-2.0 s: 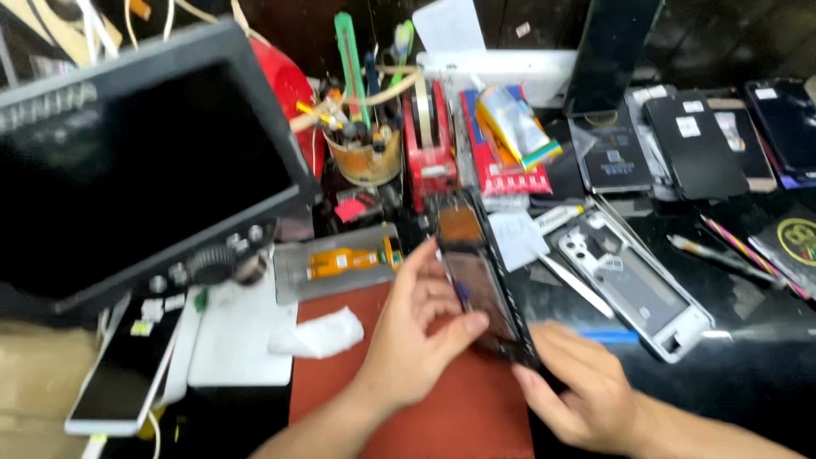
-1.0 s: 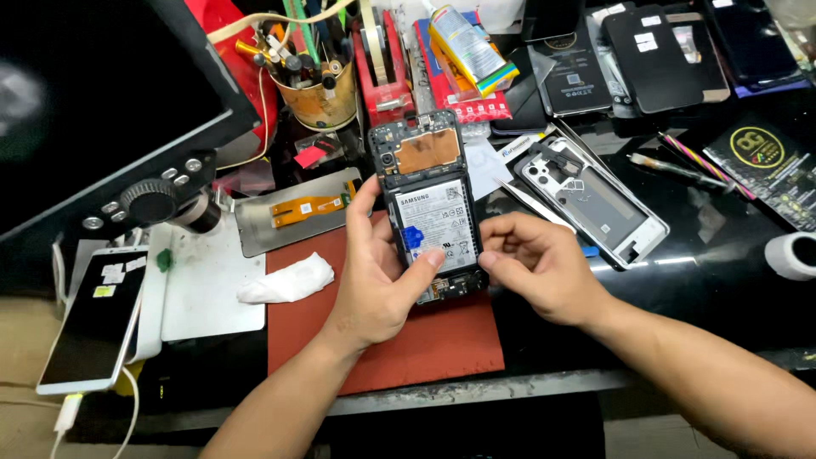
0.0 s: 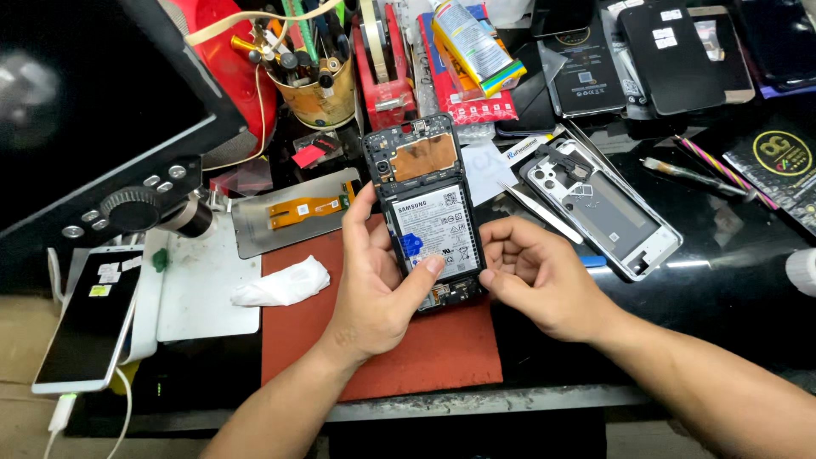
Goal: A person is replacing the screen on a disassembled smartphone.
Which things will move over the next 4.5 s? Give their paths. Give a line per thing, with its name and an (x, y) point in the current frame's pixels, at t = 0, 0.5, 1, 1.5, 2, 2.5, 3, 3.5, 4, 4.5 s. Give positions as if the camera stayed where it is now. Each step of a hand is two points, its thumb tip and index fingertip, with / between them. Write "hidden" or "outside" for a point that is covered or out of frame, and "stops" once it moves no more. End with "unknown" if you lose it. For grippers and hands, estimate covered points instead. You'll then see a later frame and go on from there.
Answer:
opened Samsung phone with exposed battery: (423, 213) (419, 208) (422, 213) (432, 214) (443, 218) (430, 217) (448, 227) (441, 226) (452, 235) (453, 237)
left hand: (436, 263)/(376, 182) (433, 255)/(365, 184) (437, 263)/(366, 190) (445, 271)/(373, 191) (454, 282)/(387, 202) (447, 275)/(373, 194) (456, 286)/(405, 205) (449, 281)/(392, 200) (462, 293)/(413, 209) (460, 289)/(410, 201)
right hand: (485, 274)/(474, 243) (481, 266)/(469, 237) (488, 268)/(476, 255) (491, 274)/(483, 262) (488, 276)/(475, 265) (496, 272)/(487, 267) (503, 279)/(506, 286) (501, 278)/(499, 281) (503, 274)/(490, 256) (502, 262)/(506, 268)

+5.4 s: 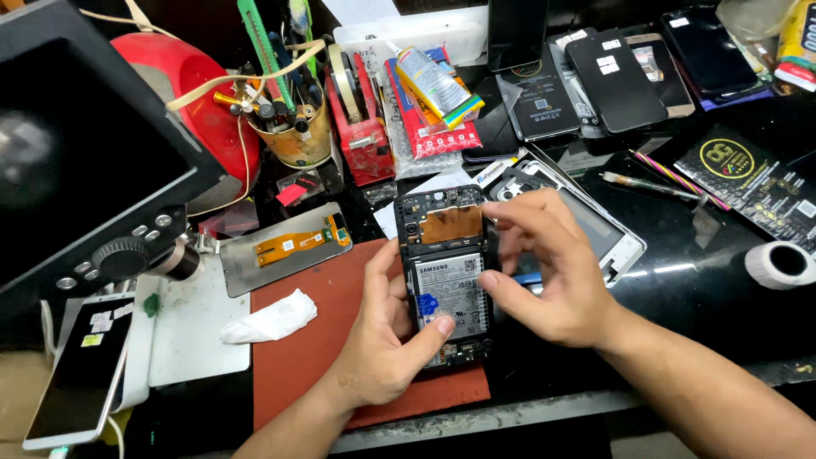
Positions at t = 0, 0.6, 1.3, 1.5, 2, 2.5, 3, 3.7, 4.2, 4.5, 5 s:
opened Samsung phone with exposed battery: (446, 274) (447, 280) (443, 274) (449, 278) (438, 274) (438, 274) (435, 274) (382, 260) (375, 253) (365, 251) (354, 251)
left hand: (446, 320)/(407, 237) (449, 325)/(410, 240) (445, 322)/(403, 237) (447, 321)/(412, 240) (437, 295)/(413, 244) (436, 294)/(408, 237) (433, 296)/(407, 237) (382, 268)/(355, 229) (374, 262)/(347, 225) (361, 264)/(340, 228) (351, 262)/(325, 225)
right hand: (484, 276)/(486, 210) (491, 258)/(495, 241) (486, 265)/(474, 240) (489, 265)/(491, 260) (452, 283)/(445, 283) (441, 272)/(441, 283) (439, 274)/(439, 277) (547, 186)/(547, 189) (542, 227)/(545, 227) (551, 217)/(553, 218) (393, 167)/(382, 164)

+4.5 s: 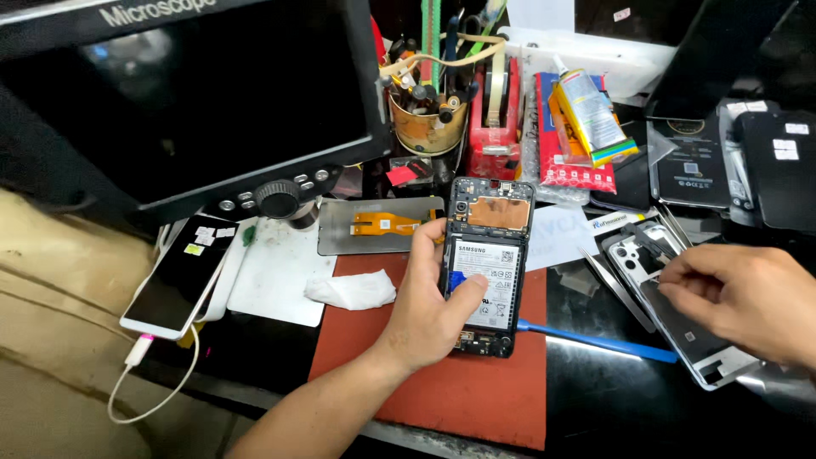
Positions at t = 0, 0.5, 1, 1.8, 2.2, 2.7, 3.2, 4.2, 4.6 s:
opened Samsung phone with exposed battery: (486, 265) (479, 263) (477, 258) (476, 252) (479, 253) (483, 256) (477, 254) (461, 264) (473, 278)
left hand: (481, 277)/(465, 232) (474, 273)/(457, 226) (474, 270)/(454, 220) (481, 271)/(452, 224) (481, 270)/(455, 220) (484, 275)/(457, 223) (479, 272)/(451, 220) (460, 251)/(441, 222) (473, 262)/(455, 238)
right hand: (670, 291)/(670, 292) (570, 199)/(557, 192) (506, 169)/(505, 165) (488, 180)/(481, 163) (493, 174)/(484, 161) (506, 167)/(492, 153) (514, 166)/(498, 170) (599, 290)/(625, 279) (628, 233)/(620, 208)

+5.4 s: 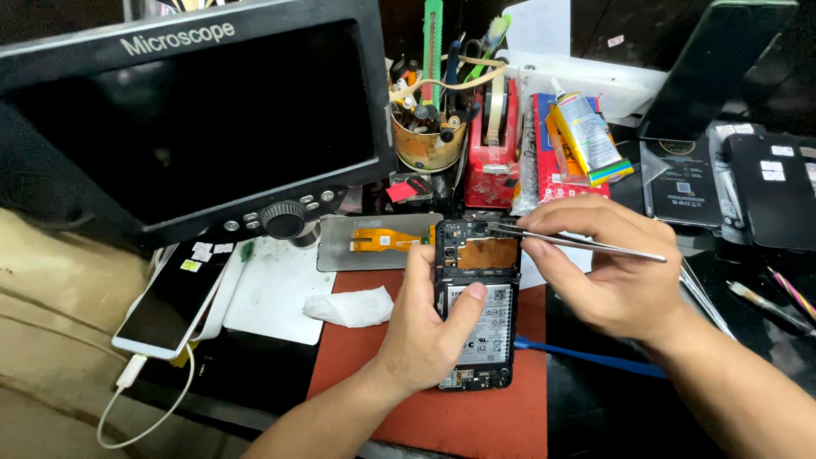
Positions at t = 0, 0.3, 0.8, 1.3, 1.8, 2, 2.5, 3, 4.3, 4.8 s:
metal tweezers: (576, 242) (575, 245) (581, 250) (571, 272) (563, 272) (560, 272) (568, 271) (561, 270) (571, 276) (612, 265)
right hand: (530, 241)/(534, 230) (527, 243)/(531, 231) (533, 245)/(535, 242) (532, 264)/(518, 256) (528, 268)/(515, 257) (525, 269)/(512, 258) (524, 265)/(517, 257) (523, 264)/(515, 258) (528, 264)/(521, 261) (552, 252)/(553, 239)

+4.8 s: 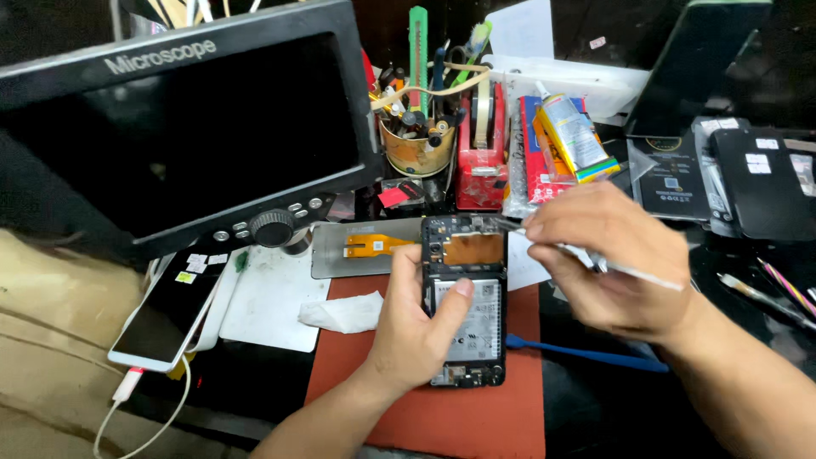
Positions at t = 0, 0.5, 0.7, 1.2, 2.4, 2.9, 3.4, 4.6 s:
opened Samsung phone with exposed battery: (464, 300) (449, 283) (454, 290) (456, 287) (451, 284) (450, 284) (452, 285) (466, 300)
metal tweezers: (592, 259) (620, 269) (596, 316) (603, 314) stops
white phone midframe: hidden (693, 338) (693, 338) (681, 308) (706, 314) (721, 312) (788, 314) outside
left hand: (464, 284)/(446, 258) (447, 276)/(431, 229) (455, 282)/(440, 234) (458, 282)/(441, 235) (453, 281)/(432, 229) (453, 281)/(430, 229) (454, 281)/(433, 231) (469, 295)/(449, 241)
right hand: (534, 248)/(534, 236) (633, 298)/(618, 260) (608, 344)/(619, 331) (656, 335)/(688, 267) (667, 363)/(685, 283) (673, 363)/(693, 282) (726, 353)/(756, 284) (735, 382)/outside

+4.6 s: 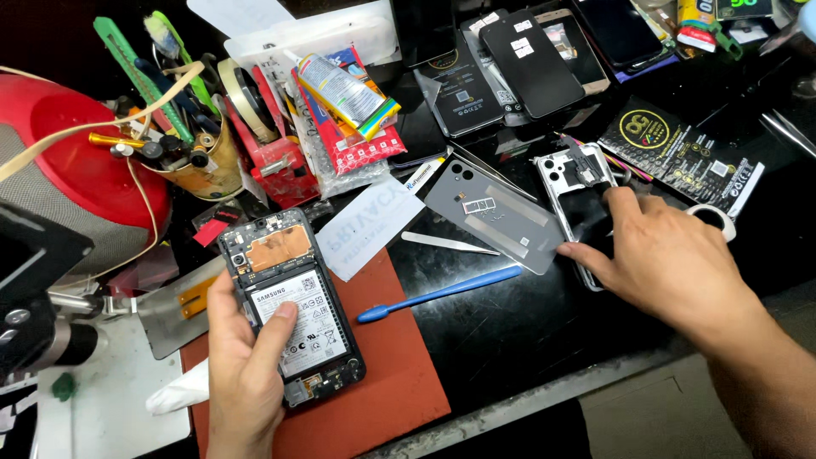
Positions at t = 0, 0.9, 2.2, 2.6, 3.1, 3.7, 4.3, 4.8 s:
opened Samsung phone with exposed battery: (292, 307) (308, 311) (338, 353) (344, 349) (345, 342) (355, 341) (332, 326) (323, 320)
white phone midframe: (583, 213) (498, 250) stops
dark green smartphone: (425, 31) (425, 31) (425, 31) (425, 31) (425, 31) (425, 31) (425, 31) outside
left hand: (285, 304)/(251, 257) (301, 306)/(279, 253) (334, 343)/(331, 291) (341, 338)/(334, 294) (341, 337)/(328, 288) (353, 341)/(339, 294) (326, 319)/(303, 277) (316, 310)/(288, 270)
right hand: (560, 251)/(621, 215) (482, 195)/(475, 198) (358, 260)/(336, 248) (349, 263)/(327, 241) (357, 275)/(332, 238) (356, 271)/(334, 239) (374, 70)/(405, 4) (388, 23)/outside

